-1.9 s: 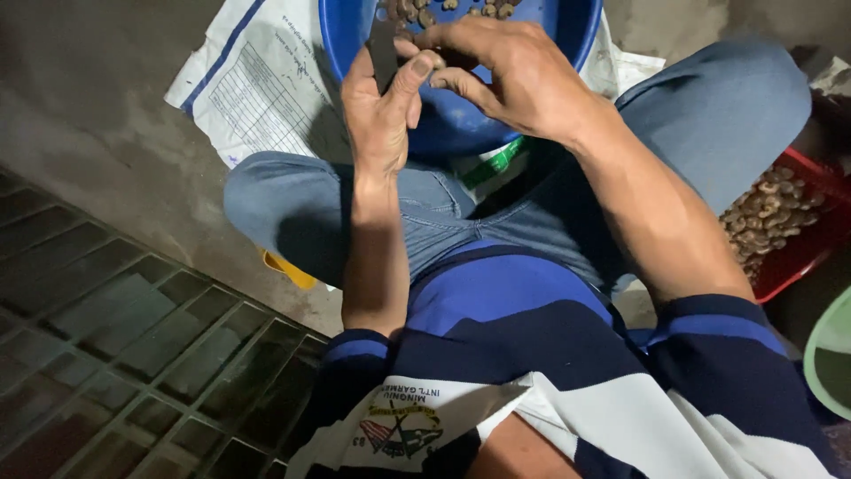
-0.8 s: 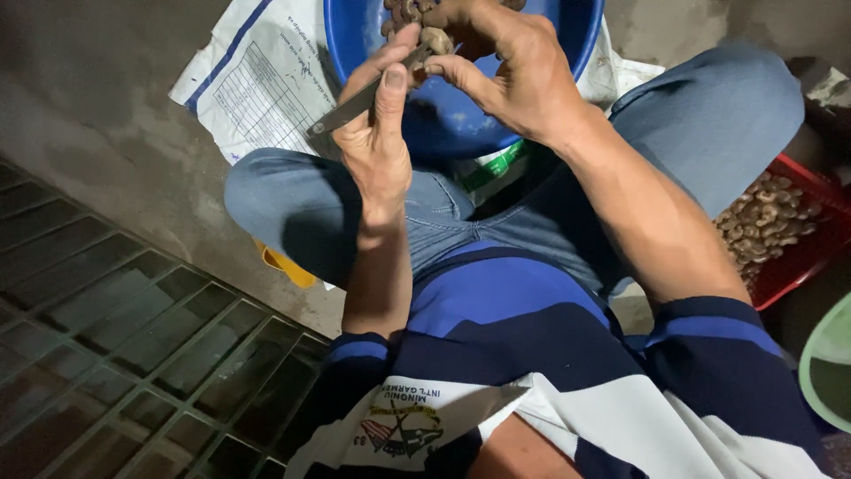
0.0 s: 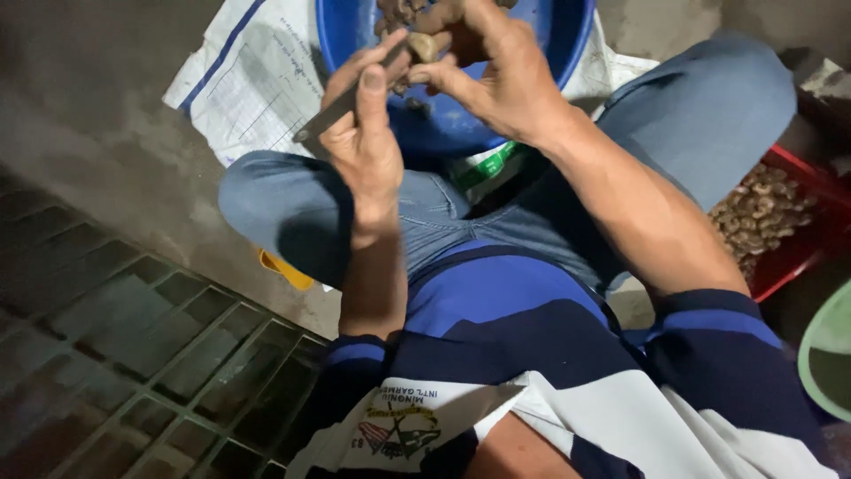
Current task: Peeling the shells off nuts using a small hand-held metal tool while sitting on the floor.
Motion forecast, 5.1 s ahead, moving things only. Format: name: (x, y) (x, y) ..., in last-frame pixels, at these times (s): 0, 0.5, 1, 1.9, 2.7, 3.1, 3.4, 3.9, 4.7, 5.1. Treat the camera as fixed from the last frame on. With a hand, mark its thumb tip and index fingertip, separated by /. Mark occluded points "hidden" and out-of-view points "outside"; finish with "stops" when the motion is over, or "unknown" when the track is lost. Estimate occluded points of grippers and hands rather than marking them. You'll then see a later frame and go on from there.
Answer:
small metal peeling knife: (348, 98) (364, 75) (369, 78) (369, 81) (351, 97) (349, 101) (357, 105) (350, 105) (360, 110) (357, 111)
left hand: (383, 85)/(385, 57) (378, 66)/(381, 47) (385, 65)/(383, 44) (377, 77)/(381, 58) (376, 82)/(378, 58) (381, 86)/(383, 60) (399, 87)/(393, 65) stops
right hand: (412, 75)/(422, 33) (420, 65)/(434, 25) (419, 52)/(416, 14) (421, 64)/(420, 36) (418, 65)/(404, 33) (418, 65)/(408, 45) (424, 63)/(413, 43) (428, 64)/(413, 42) (421, 63)/(411, 30) (421, 60)/(411, 26)

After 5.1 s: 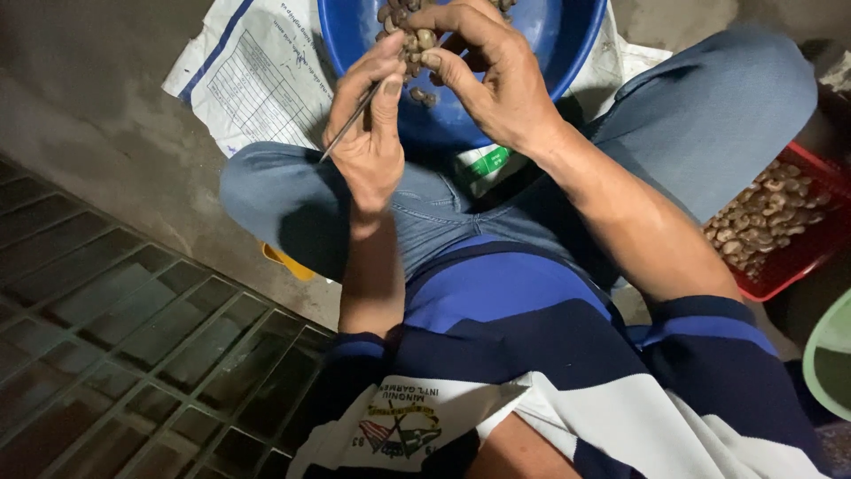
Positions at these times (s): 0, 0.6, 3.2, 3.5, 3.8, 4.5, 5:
small metal peeling knife: (356, 112) (353, 113) (325, 62) (320, 21) hidden hidden hidden
left hand: (400, 84)/(397, 62) (399, 90)/(393, 68) (341, 35)/outside (341, 0)/outside (389, 24)/(391, 14) (420, 87)/(413, 66) (423, 91)/(416, 75)
right hand: (424, 59)/(413, 25) (423, 69)/(416, 32) (804, 156)/(830, 156) (765, 182)/(776, 172) (740, 166)/(749, 155) (803, 138)/(822, 121) (752, 64)/(750, 102)

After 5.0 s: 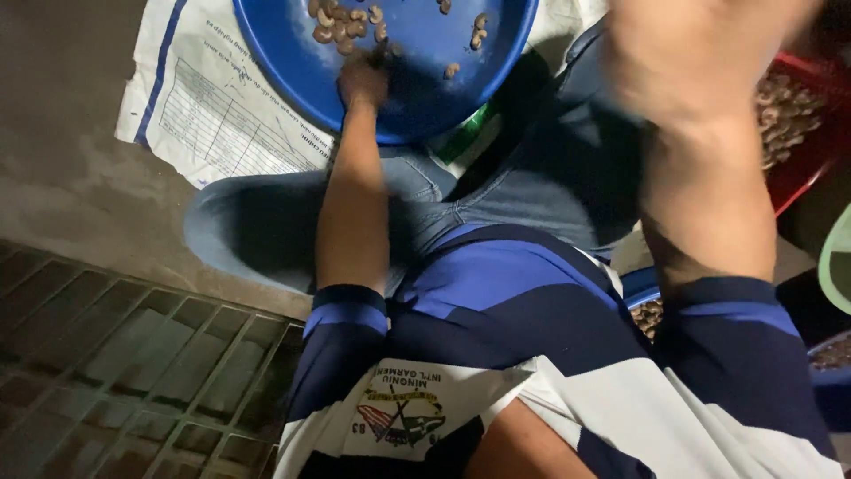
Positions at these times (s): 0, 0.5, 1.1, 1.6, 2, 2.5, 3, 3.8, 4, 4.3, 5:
small metal peeling knife: hidden (288, 8) (212, 103) (250, 101) (262, 103) (263, 83) (274, 73) (282, 85) (267, 94) stops
cashew nut: hidden outside (351, 4) (335, 11) stops
left hand: (380, 70)/(369, 55) (326, 4)/outside (156, 96)/(221, 43) (283, 77)/(286, 46) (296, 73)/(288, 40) (292, 57)/(290, 16) (293, 53)/(295, 21) (319, 59)/(314, 33) (307, 58)/(303, 31) (306, 57)/(297, 28) (298, 66)/(288, 34)
right hand: outside/(706, 20) outside/(380, 12) (354, 36)/outside (342, 47)/(335, 12) (341, 48)/(326, 11) (345, 26)/(328, 0) (344, 28)/(330, 4) (343, 32)/(331, 0) (343, 35)/(331, 3) (335, 34)/outside (333, 42)/(312, 11)

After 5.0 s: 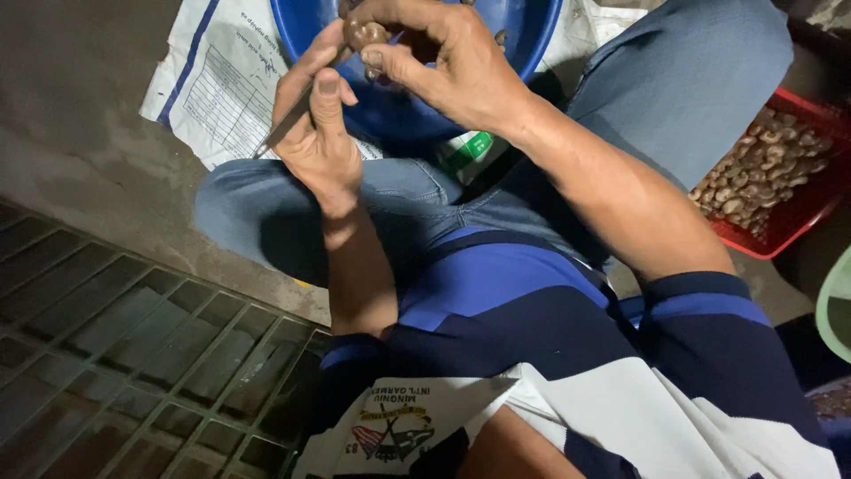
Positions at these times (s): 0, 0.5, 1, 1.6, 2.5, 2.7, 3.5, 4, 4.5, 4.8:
small metal peeling knife: (300, 105) (303, 102) (300, 96) (287, 107) (300, 65) (319, 70) (296, 95) (303, 96) stops
cashew nut: (368, 35) (362, 23) (367, 39) (374, 15) (371, 19) (375, 22) (355, 22) (360, 30) (369, 24) (366, 22)
left hand: (333, 82)/(326, 52) (332, 85)/(333, 58) (328, 81)/(327, 53) (313, 86)/(310, 60) (301, 68)/(303, 28) (317, 76)/(326, 36) (320, 83)/(319, 50) (329, 82)/(331, 52) stops
right hand: (367, 62)/(350, 34) (376, 45)/(353, 39) (375, 60)/(353, 33) (381, 44)/(370, 21) (371, 38)/(386, 8) (373, 43)/(387, 14) (371, 52)/(370, 18) (373, 69)/(358, 11) (374, 60)/(364, 11) (373, 58)/(367, 15)

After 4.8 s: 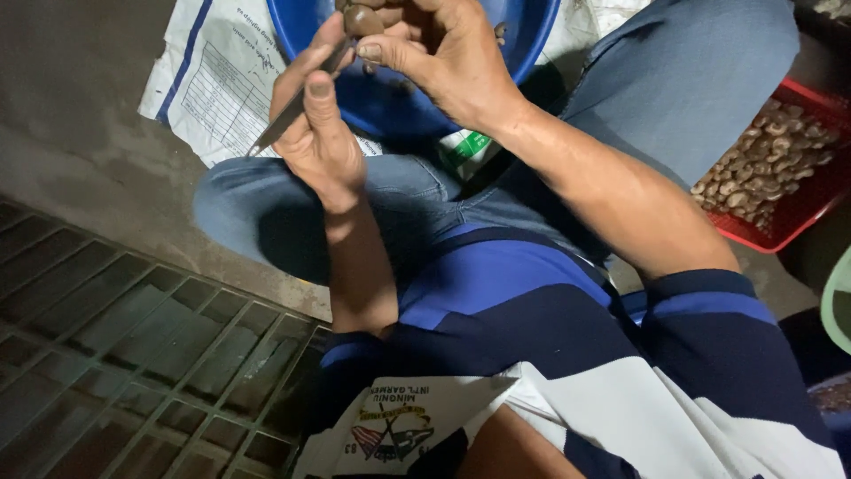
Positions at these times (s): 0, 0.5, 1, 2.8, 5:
small metal peeling knife: (298, 101) (296, 106) (306, 101) (188, 126) hidden
left hand: (323, 86)/(322, 52) (320, 88)/(326, 56) (339, 84)/(337, 50) (188, 114)/(186, 81) (393, 72)/(387, 57)
right hand: (369, 57)/(362, 13) (369, 59)/(350, 27) (383, 29)/(354, 48) unknown

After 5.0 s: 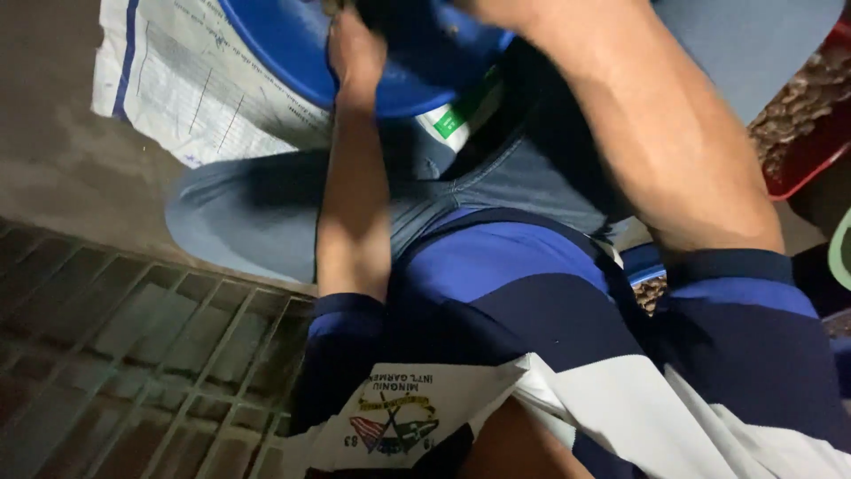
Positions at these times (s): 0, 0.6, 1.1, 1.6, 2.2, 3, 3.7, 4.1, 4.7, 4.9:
small metal peeling knife: hidden hidden outside (203, 39) (165, 111) (227, 132) (241, 112) (236, 121) (234, 119) (248, 124)
cashew nut: hidden hidden outside (310, 14) (313, 22) (311, 15) (301, 7) (306, 13) (311, 5) outside
left hand: (363, 36)/(354, 20) (380, 25)/(371, 5) outside (219, 32)/(229, 3) (176, 102)/(188, 57) (264, 99)/(256, 63) (275, 79)/(258, 49) (278, 81)/(249, 53) (273, 77)/(253, 49) (311, 78)/(281, 57)

